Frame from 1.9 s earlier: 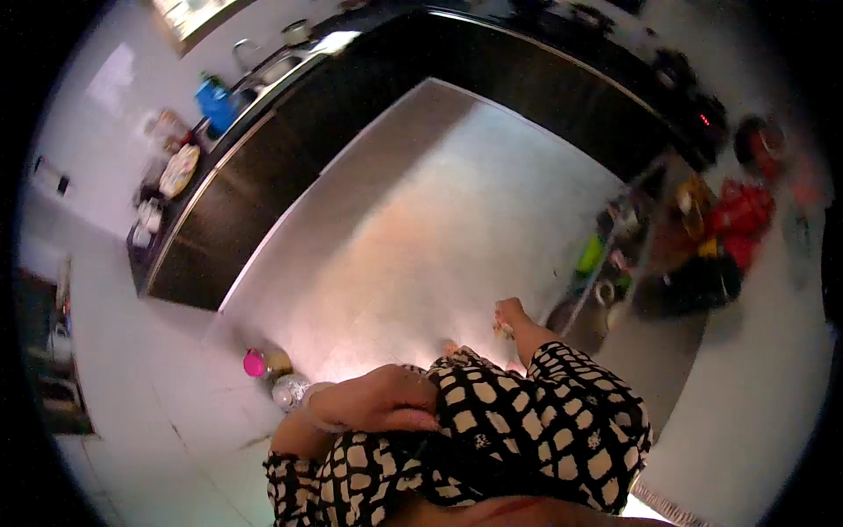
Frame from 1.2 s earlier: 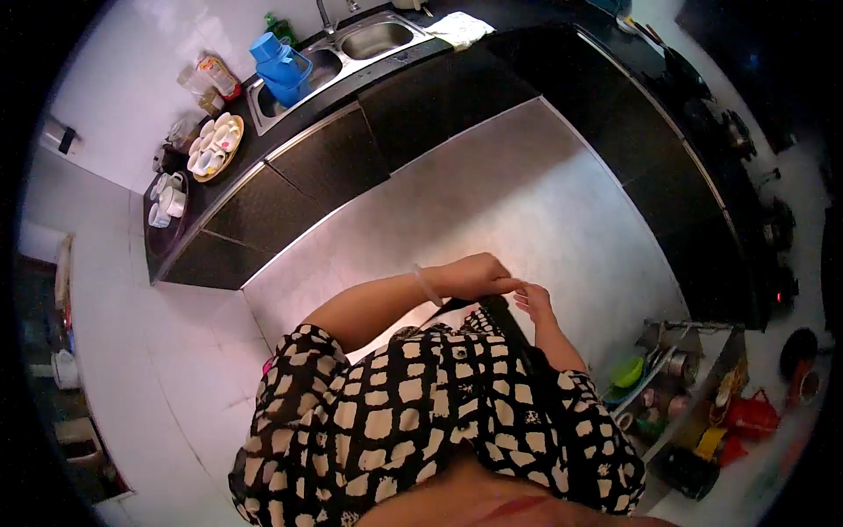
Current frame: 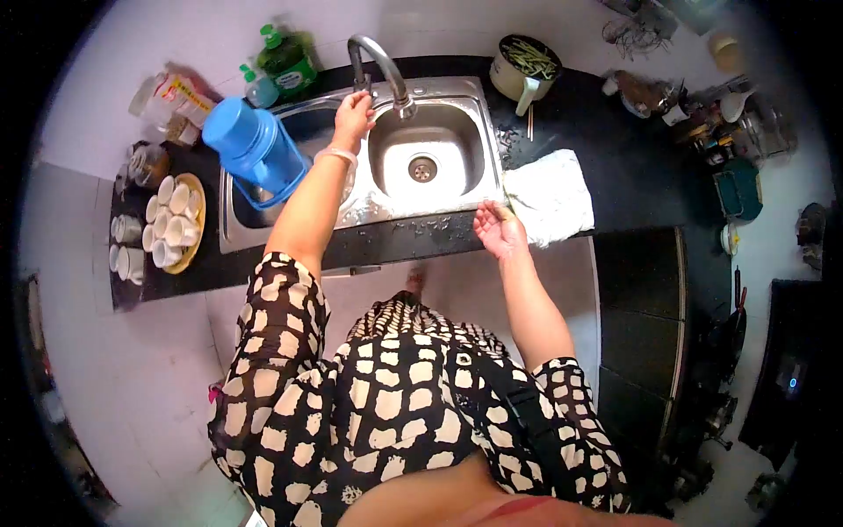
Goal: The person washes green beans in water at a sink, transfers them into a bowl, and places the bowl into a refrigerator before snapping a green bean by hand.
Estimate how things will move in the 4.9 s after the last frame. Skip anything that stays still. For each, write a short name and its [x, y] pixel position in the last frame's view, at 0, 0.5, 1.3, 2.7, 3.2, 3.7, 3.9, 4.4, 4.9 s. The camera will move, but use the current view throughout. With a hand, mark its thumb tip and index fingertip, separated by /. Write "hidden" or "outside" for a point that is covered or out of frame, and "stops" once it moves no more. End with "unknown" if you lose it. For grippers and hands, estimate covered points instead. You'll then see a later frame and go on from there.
cream pot with handle and dark interior: [524, 67] [524, 67] [524, 67] [524, 67] [524, 67] [522, 68] [526, 84] [501, 110] [482, 123]
bunch of green beans: [529, 57] [529, 57] [529, 57] [529, 57] [529, 57] [529, 55] [533, 70] [507, 96] [496, 106]
left hand: [369, 96]/[369, 94] [376, 124]/[370, 116] [413, 117]/[432, 116] [426, 136]/[417, 141] [397, 141]/[397, 138] [389, 140]/[389, 141] [391, 154]/[392, 153] [479, 129]/[483, 114] [500, 137]/[500, 97]
right hand: [494, 202]/[488, 203] [437, 150]/[431, 150] [423, 114]/[412, 115] [424, 135]/[410, 132] [479, 107]/[491, 100] [516, 76]/[516, 81] [522, 97]/[523, 101] [507, 143]/[511, 141] [496, 159]/[499, 156]

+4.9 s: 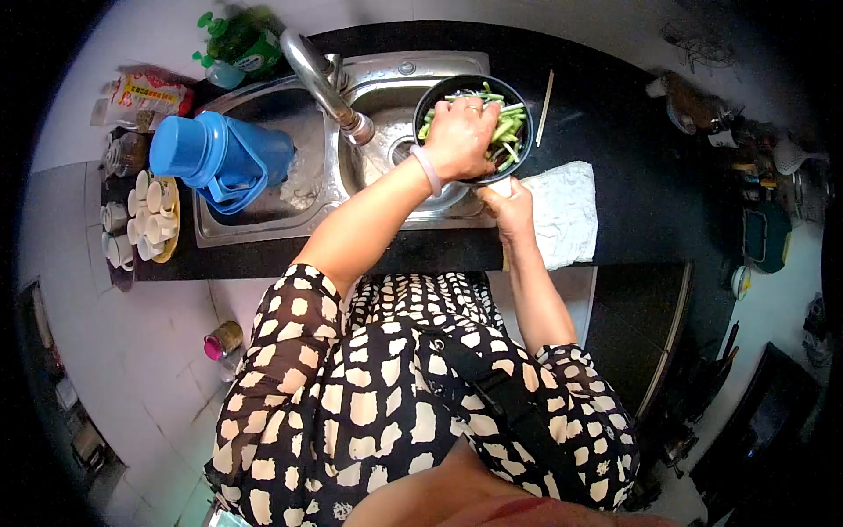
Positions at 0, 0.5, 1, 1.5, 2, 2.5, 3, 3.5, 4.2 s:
cream pot with handle and dark interior: [474, 128] [463, 127] [482, 120] [490, 113] [483, 114] [477, 124] [495, 138] [518, 151] [518, 148]
bunch of green beans: [485, 126] [475, 125] [492, 112] [487, 109] [460, 107] [457, 114] [511, 139] [532, 157] [536, 161]
left hand: [487, 164]/[497, 107] [485, 164]/[470, 87] [523, 130]/[495, 83] [517, 116]/[478, 79] [482, 115]/[447, 83] [478, 122]/[446, 89] [499, 174]/[516, 102] [508, 153]/[534, 115] [507, 179]/[547, 120]
right hand: [479, 190]/[485, 183] [476, 186]/[484, 179] [506, 176]/[511, 166] [515, 168]/[531, 159] [499, 168]/[517, 152] [493, 177]/[507, 161] [506, 202]/[514, 189] [519, 213]/[526, 205] [513, 214]/[519, 201]

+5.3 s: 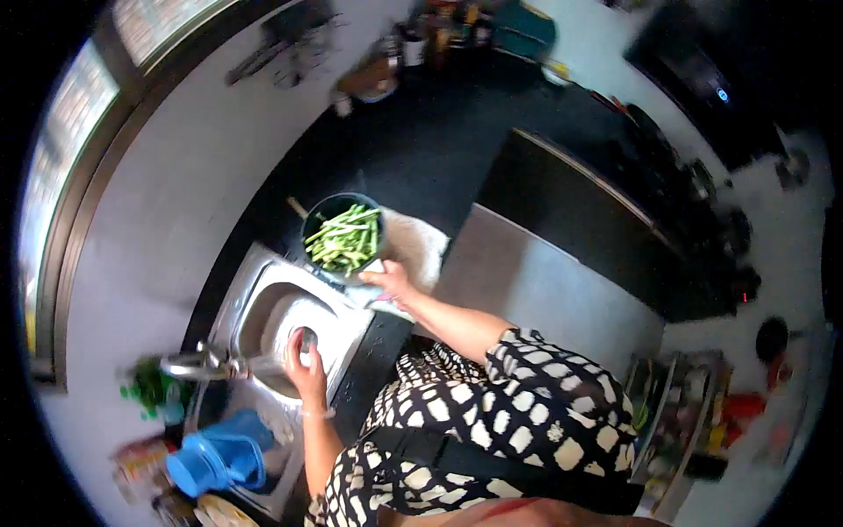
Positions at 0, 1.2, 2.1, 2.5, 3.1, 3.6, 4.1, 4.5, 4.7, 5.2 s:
bunch of green beans: [344, 237] [366, 228] stops
left hand: [311, 346]/[301, 331] [241, 376]/[233, 364] [277, 348]/[272, 337] [288, 344]/[282, 332] [394, 329]/[388, 314] [533, 290]/[531, 277] [616, 321]/[616, 309] [581, 357]/[578, 346] [577, 359]/[573, 348] [574, 360]/[570, 351]
right hand: [361, 276]/[365, 268] [450, 353]/[450, 349] [458, 368]/[457, 365] [485, 377]/[485, 373] [580, 404]/[573, 404] [588, 430]/[587, 432] [627, 435]/[624, 437] [651, 414]/[652, 414] [647, 409]/[649, 409] [647, 419]/[647, 421]

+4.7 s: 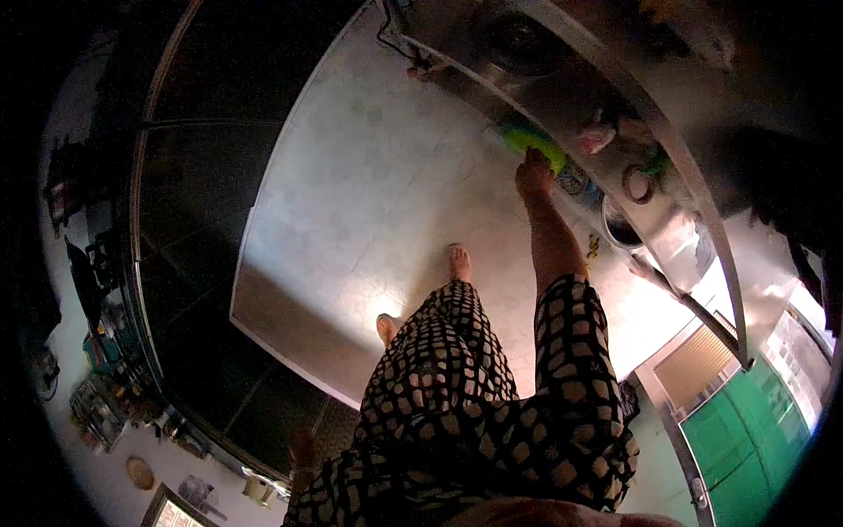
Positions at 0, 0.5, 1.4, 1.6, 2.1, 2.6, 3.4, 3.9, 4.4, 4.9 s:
cream pot with handle and dark interior: [258, 490] [258, 490] [258, 490] [258, 490] [258, 490] [258, 490] [248, 487] [245, 492] [261, 507] [260, 504]
lime green plastic bowl: [535, 148] [552, 162] [515, 174] [400, 213] [265, 483] outside outside outside outside [304, 517]
bunch of green beans: [257, 509] [257, 509] [257, 509] [257, 509] [257, 509] [257, 509] [250, 508] [251, 514] outside [264, 525]
left hand: [307, 431]/[300, 422] [312, 424]/[306, 414] [338, 424]/[332, 415] [325, 434]/[322, 425] [290, 523]/[295, 506] outside outside outside outside outside
right hand: [525, 164]/[529, 151] [547, 180]/[554, 178] [516, 226]/[519, 219] [422, 261]/[426, 242] [273, 519]/[267, 510] [283, 526]/[282, 519] [265, 511]/[260, 505] [261, 514]/[256, 510] outside/[264, 526] [264, 526]/[261, 523]

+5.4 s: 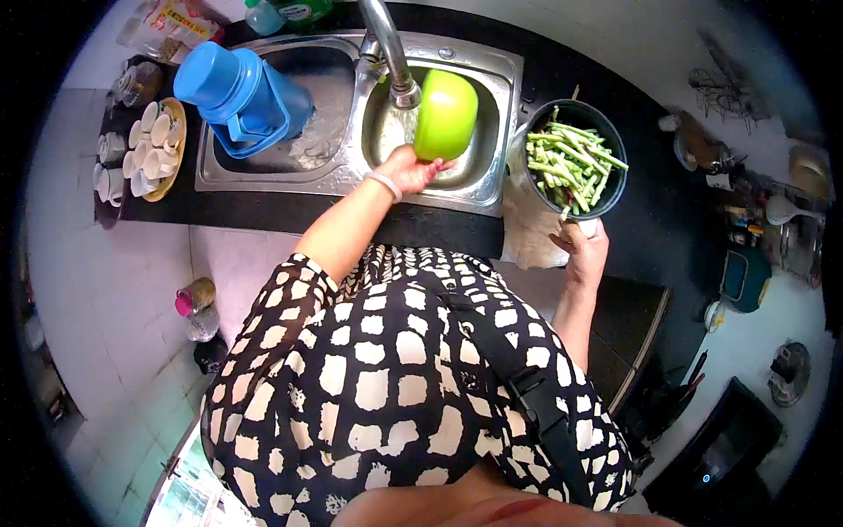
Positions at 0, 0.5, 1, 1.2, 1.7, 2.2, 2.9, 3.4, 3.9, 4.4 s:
cream pot with handle and dark interior: [570, 159] [578, 165] [574, 169] [546, 158] [421, 123] [402, 118] [406, 114] [404, 107] [413, 109] [414, 110]
lime green plastic bowl: [445, 116] [435, 99] [527, 87] [537, 90] stops
bunch of green beans: [573, 165] [584, 168] [578, 170] [548, 160] [421, 123] [412, 116] [415, 111] [417, 101] stops
left hand: [431, 145]/[446, 151] [447, 129]/[476, 143] [495, 91]/[487, 91] [471, 112]/[474, 117] [369, 136]/[362, 120] [405, 128]/[412, 93] [409, 124]/[418, 92] [412, 127]/[419, 86] [395, 130]/[404, 78] [403, 124]/[405, 82]
right hand: [566, 221]/[575, 208] [562, 221]/[573, 209] [562, 227]/[572, 213] [543, 222]/[550, 207] [444, 169]/[449, 160] [428, 160]/[432, 149] [432, 154]/[436, 144] [429, 153]/[433, 143] [435, 154]/[438, 142] [436, 156]/[438, 143]

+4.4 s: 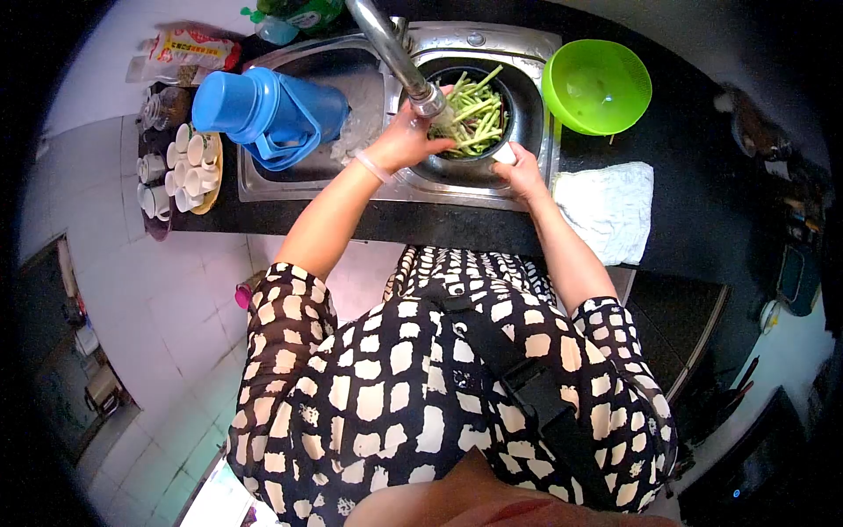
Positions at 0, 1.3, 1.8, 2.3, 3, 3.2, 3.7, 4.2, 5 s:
cream pot with handle and dark interior: [464, 113] [444, 131] [454, 131] [453, 127] [461, 123] [463, 124] [460, 117] [468, 112] [456, 112]
bunch of green beans: [469, 115] [446, 135] [461, 131] [463, 126] [454, 90] [468, 78] [602, 67] [593, 95] [593, 95]
left hand: [451, 141]/[448, 92] [440, 166]/[433, 121] [458, 164]/[459, 119] [454, 141]/[461, 110] [458, 97]/[439, 76] [485, 80]/[455, 61] [621, 80]/[606, 50] [496, 112]/[512, 103] [452, 128]/[469, 87]

